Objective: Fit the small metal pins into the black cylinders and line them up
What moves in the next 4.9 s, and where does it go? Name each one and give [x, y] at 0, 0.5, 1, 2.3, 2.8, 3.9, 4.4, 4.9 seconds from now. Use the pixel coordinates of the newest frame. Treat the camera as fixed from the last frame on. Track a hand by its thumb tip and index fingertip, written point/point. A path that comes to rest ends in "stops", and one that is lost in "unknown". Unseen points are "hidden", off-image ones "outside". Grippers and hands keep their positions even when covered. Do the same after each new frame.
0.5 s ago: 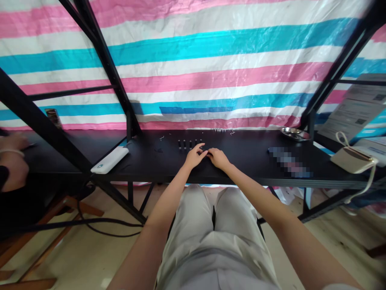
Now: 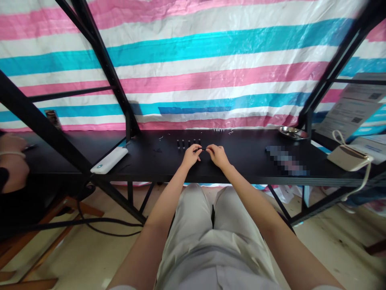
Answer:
black cylinder: [198, 150] [198, 149] [199, 152] [215, 143] [229, 139] stops
small metal pin: [204, 150] [208, 147] [205, 151] hidden hidden [233, 139] stops
left hand: [201, 150]/[201, 148] [201, 150]/[200, 149] [203, 153]/[202, 152] [205, 154]/[204, 152] [204, 154]/[203, 155] [204, 154]/[204, 155] [203, 154]/[204, 150] [203, 148]/[199, 138]
right hand: [208, 150]/[206, 150] [212, 147]/[210, 147] [208, 150]/[207, 151] [216, 146]/[217, 147] [231, 142]/[230, 142] [230, 146]/[233, 146] [228, 150]/[228, 150] [226, 150]/[227, 150]

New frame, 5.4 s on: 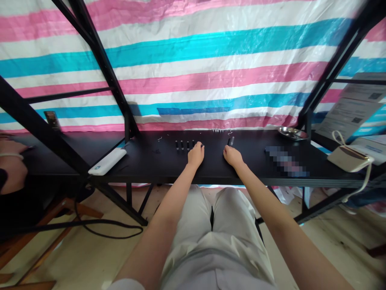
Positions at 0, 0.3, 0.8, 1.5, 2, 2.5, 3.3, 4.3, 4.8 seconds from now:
black cylinder: [202, 146] [203, 147] [205, 150] [205, 149] hidden hidden [207, 152] [210, 154] [219, 145]
left hand: [203, 147]/[203, 146] [204, 147]/[204, 147] [208, 150]/[206, 150] [207, 151]/[207, 150] [206, 149]/[205, 152] [205, 147]/[204, 155] [207, 152]/[207, 153] stops
right hand: [224, 151]/[225, 151] [215, 152]/[216, 150] [214, 153]/[215, 153] [215, 152]/[214, 151] [215, 152]/[214, 152] [214, 153]/[214, 152] [214, 154]/[213, 153] [213, 156]/[211, 155] [220, 146]/[220, 147]

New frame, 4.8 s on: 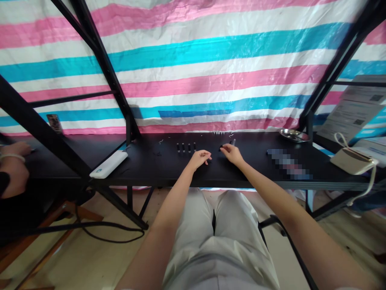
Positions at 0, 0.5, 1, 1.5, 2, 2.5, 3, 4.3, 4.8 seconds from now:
black cylinder: [221, 147] [230, 146] stops
left hand: [211, 155]/[211, 156] [209, 155]/[210, 157] [209, 155]/[210, 157] [209, 156]/[210, 157] [209, 156]/[210, 157] [209, 156]/[210, 157] [204, 152]/[206, 154] [202, 150]/[190, 140] [201, 151]/[198, 144]
right hand: [222, 149]/[221, 149] [230, 145]/[231, 146] [231, 146]/[231, 147] [230, 146]/[231, 147] [232, 148]/[233, 149] [231, 149]/[233, 150] [232, 150]/[235, 151] [217, 153]/[215, 152] [216, 154]/[214, 152]

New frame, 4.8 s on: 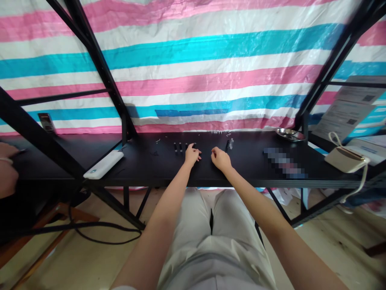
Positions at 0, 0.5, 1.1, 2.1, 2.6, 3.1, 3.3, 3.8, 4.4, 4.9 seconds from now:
black cylinder: [194, 146] [200, 149] [202, 152] hidden hidden [199, 150] [200, 150] [206, 154] [220, 145] [226, 146]
left hand: [198, 150]/[195, 144] [203, 149]/[203, 149] [205, 151]/[204, 150] [203, 147]/[202, 151] [202, 147]/[201, 150] [202, 149]/[200, 150] [203, 151]/[200, 150] [205, 154]/[205, 153] stops
right hand: [213, 153]/[212, 152] [212, 153]/[210, 152] [210, 152]/[210, 152] [209, 153]/[209, 153] [210, 153]/[209, 151] [214, 153]/[213, 153] [213, 153]/[212, 152] [209, 156]/[207, 154] [220, 148]/[220, 149] [227, 148]/[227, 149]

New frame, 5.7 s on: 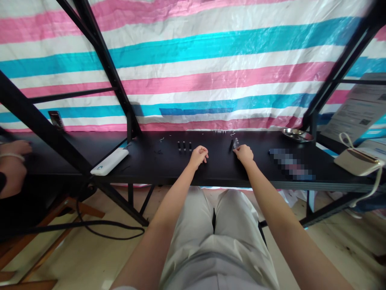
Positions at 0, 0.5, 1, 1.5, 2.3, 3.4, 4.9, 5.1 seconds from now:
black cylinder: [190, 145] [190, 145] [192, 144] [206, 151] hidden hidden [230, 148] [230, 148]
small metal pin: [190, 150] hidden hidden hidden [212, 152] [211, 152] hidden hidden
left hand: [206, 152]/[206, 152] [194, 148]/[186, 141] [198, 147]/[192, 141] [206, 147]/[207, 147] [206, 147]/[206, 150] [204, 145]/[203, 151] [207, 148]/[205, 151] [207, 149]/[205, 151]
right hand: [234, 151]/[236, 151] [234, 151]/[237, 151] [228, 149]/[230, 150] [212, 153]/[210, 152] [214, 153]/[213, 153] [213, 154]/[212, 154] [229, 150]/[230, 151] [230, 150]/[230, 151]

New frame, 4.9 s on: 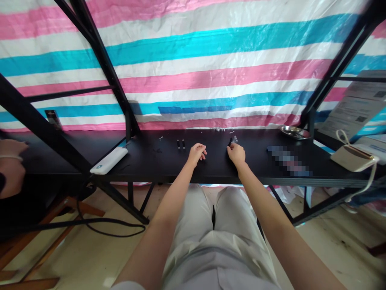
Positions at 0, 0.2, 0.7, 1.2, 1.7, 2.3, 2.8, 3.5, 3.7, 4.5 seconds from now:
black cylinder: [183, 143] [183, 143] [183, 143] [183, 143] [183, 143] [183, 143] [190, 144] [200, 147] [209, 148] [211, 149]
small metal pin: [184, 147] [184, 147] [184, 147] [184, 147] [184, 147] hidden hidden [205, 148] [214, 149] [217, 150]
left hand: [206, 146]/[204, 149] [206, 147]/[204, 149] [207, 147]/[205, 149] [207, 147]/[205, 149] [207, 147]/[205, 150] [190, 146]/[183, 141] [193, 144]/[182, 139] [202, 142]/[201, 144] [209, 148]/[209, 147] [210, 149]/[210, 148]
right hand: [228, 147]/[229, 149] [229, 147]/[229, 149] [232, 150]/[233, 150] [234, 150]/[236, 151] [233, 150]/[237, 151] [232, 151]/[241, 147] [233, 149]/[243, 145] [229, 147]/[231, 147] [220, 153]/[220, 149] [221, 152]/[220, 151]

